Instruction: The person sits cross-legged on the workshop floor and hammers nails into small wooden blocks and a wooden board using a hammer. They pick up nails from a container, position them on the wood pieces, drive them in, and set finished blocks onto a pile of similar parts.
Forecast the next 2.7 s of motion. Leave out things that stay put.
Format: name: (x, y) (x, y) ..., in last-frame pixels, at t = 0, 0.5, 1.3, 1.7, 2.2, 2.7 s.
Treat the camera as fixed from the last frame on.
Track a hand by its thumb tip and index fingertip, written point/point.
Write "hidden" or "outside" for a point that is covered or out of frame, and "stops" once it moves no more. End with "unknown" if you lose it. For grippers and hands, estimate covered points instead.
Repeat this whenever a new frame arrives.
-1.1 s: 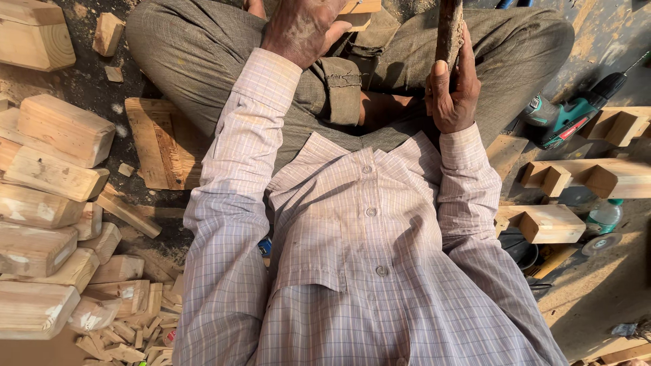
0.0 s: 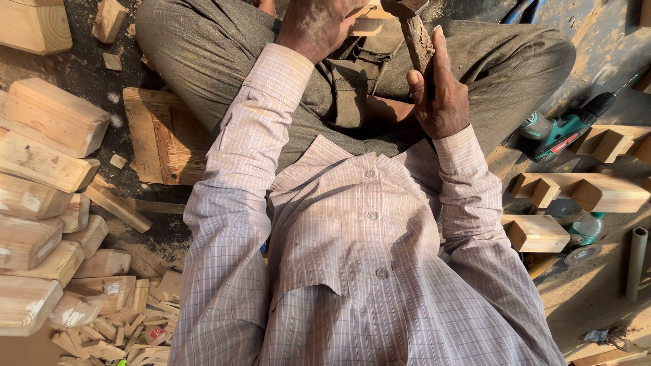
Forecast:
wooden-handled hammer: (418, 43) (441, 53) (437, 54) (456, 67) (413, 44) (472, 34)
left hand: (361, 19)/outside (358, 19)/outside (357, 20)/outside (358, 15)/outside (353, 23)/outside (336, 27)/outside
right hand: (412, 74)/(444, 32) (423, 84)/(464, 43) (421, 81)/(461, 42) (432, 82)/(477, 47) (414, 72)/(447, 34) (459, 70)/(487, 36)

